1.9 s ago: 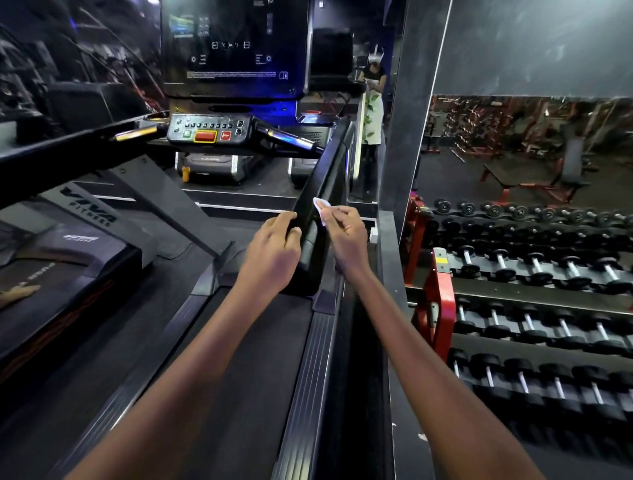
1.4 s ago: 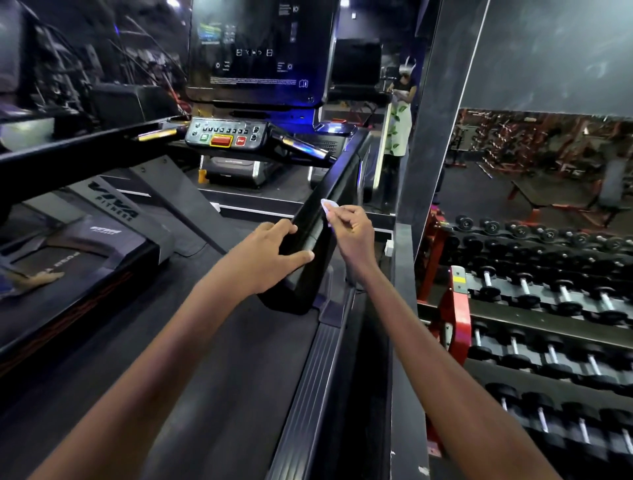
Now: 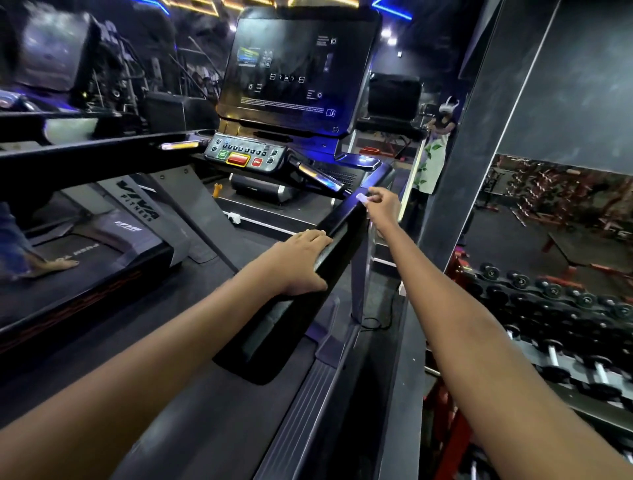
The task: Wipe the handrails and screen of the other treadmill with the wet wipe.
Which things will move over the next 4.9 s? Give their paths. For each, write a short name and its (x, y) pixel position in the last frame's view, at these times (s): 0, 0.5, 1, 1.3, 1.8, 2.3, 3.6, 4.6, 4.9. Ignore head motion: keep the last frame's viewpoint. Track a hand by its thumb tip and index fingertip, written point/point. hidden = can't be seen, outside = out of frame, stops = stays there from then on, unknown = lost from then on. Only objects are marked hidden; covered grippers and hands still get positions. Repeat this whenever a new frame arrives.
white wet wipe: (362, 199) (370, 221) (371, 212) (369, 223) (368, 223) (366, 218) (352, 238) (337, 268) (335, 257)
left hand: (329, 282)/(333, 233) (330, 282)/(337, 231) (331, 281)/(338, 228) (332, 283)/(335, 227) (331, 282)/(335, 228) (330, 281)/(334, 228) (331, 275)/(331, 231) (328, 266)/(324, 239) (313, 303)/(309, 255)
right hand: (360, 198)/(364, 196) (366, 221)/(366, 222) (369, 215)/(369, 215) (367, 229)/(367, 226) (364, 234)/(360, 225) (355, 232)/(359, 219) (343, 251)/(339, 235) (338, 275)/(338, 271) (336, 266)/(334, 257)

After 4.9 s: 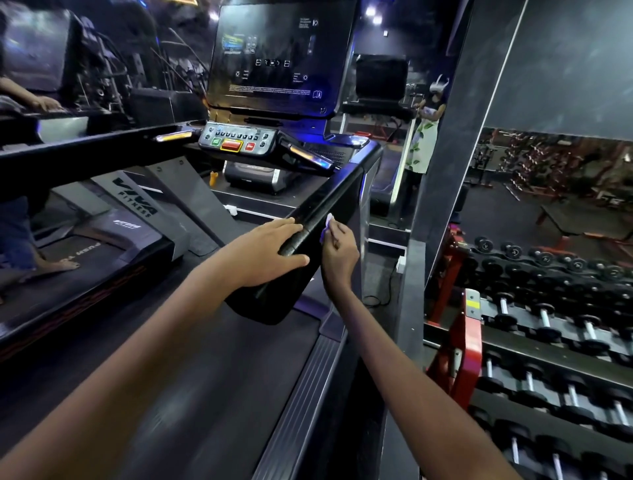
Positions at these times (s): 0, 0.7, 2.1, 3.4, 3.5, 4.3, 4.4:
white wet wipe: (328, 223) (327, 230) (288, 279) (318, 263) (324, 253) (275, 285) (284, 289)
left hand: (309, 255)/(304, 217) (287, 252)/(295, 223) (271, 248)/(287, 233) (269, 259)/(281, 237) (269, 259)/(281, 238) (262, 260)/(277, 241) (262, 259)/(277, 242)
right hand: (330, 231)/(327, 224) (325, 240)/(327, 230) (286, 293)/(293, 271) (309, 266)/(315, 259) (314, 256)/(320, 252) (269, 308)/(281, 282) (279, 306)/(290, 282)

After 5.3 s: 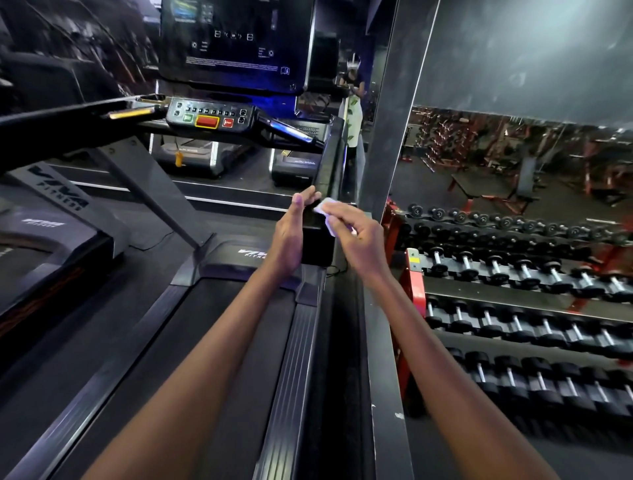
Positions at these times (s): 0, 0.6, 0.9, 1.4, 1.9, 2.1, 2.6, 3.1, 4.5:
white wet wipe: (325, 211) (324, 203) (324, 180) (327, 160) (339, 170) (340, 184) (339, 224) (299, 305) (165, 171)
left hand: (298, 193)/(315, 191) (316, 214)/(299, 188) (315, 219)/(320, 203) (313, 218)/(323, 204) (311, 219)/(322, 205) (312, 219)/(322, 204) (313, 219)/(313, 202) (251, 288)/(243, 268) (138, 175)/(140, 170)
right hand: (329, 221)/(320, 206) (328, 213)/(317, 205) (326, 188)/(316, 183) (327, 164)/(320, 164) (341, 170)/(349, 187) (343, 186)/(338, 200) (342, 228)/(343, 221) (299, 294)/(296, 298) (164, 165)/(162, 167)

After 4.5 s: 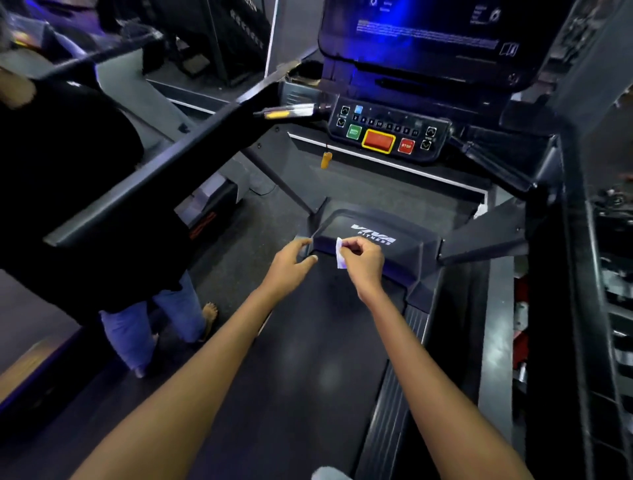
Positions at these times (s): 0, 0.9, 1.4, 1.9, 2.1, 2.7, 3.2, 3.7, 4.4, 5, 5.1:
white wet wipe: (341, 253) (359, 167) (421, 83) (472, 7) outside outside outside outside outside outside outside
left hand: (313, 256)/(312, 241) (330, 171)/(332, 152) (398, 89)/(402, 70) (451, 7)/outside outside outside outside outside outside outside outside
right hand: (340, 243)/(339, 248) (361, 161)/(357, 163) (425, 79)/(421, 73) (473, 7)/(470, 0) outside outside outside outside outside outside outside

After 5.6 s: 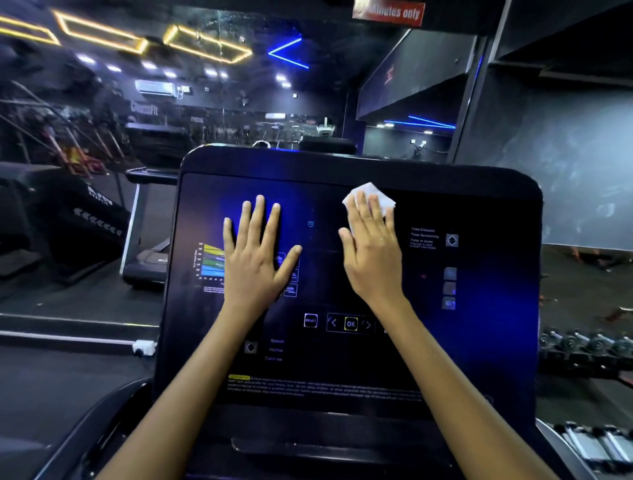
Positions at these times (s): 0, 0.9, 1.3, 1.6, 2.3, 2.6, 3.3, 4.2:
white wet wipe: (368, 201) (306, 193) (265, 198) (218, 199) (190, 204) (192, 195) (222, 227) (198, 287)
left hand: (296, 243)/(272, 203) (278, 251)/(260, 212) (247, 260)/(220, 222) (232, 277)/(200, 242) (223, 296)/(195, 261) (204, 300)/(192, 270) (185, 246)/(187, 219) (176, 250)/(179, 222)
right hand: (346, 226)/(353, 197) (291, 221)/(297, 192) (254, 231)/(257, 201) (214, 229)/(211, 207) (192, 235)/(187, 212) (195, 227)/(188, 205) (224, 256)/(217, 238) (209, 316)/(193, 290)

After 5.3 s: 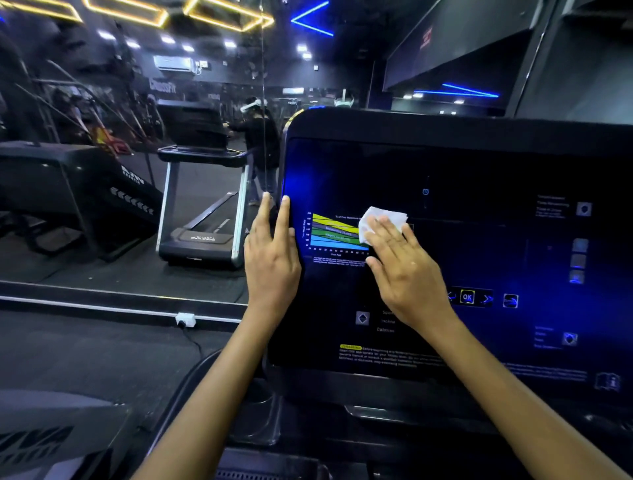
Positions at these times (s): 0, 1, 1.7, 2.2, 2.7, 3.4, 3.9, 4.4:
white wet wipe: (382, 224) (447, 195) (461, 245) (488, 231) (521, 255) (546, 264) (562, 275) (560, 286)
left hand: (288, 228)/(283, 200) (309, 234)/(300, 205) (376, 265)/(368, 229) (376, 265)/(367, 230) (395, 267)/(378, 231) (485, 291)/(471, 249) stops
right hand: (369, 257)/(368, 230) (425, 222)/(434, 196) (444, 273)/(448, 244) (463, 261)/(467, 235) (508, 281)/(507, 256) (531, 294)/(531, 264) (532, 314)/(547, 274) (534, 323)/(543, 284)

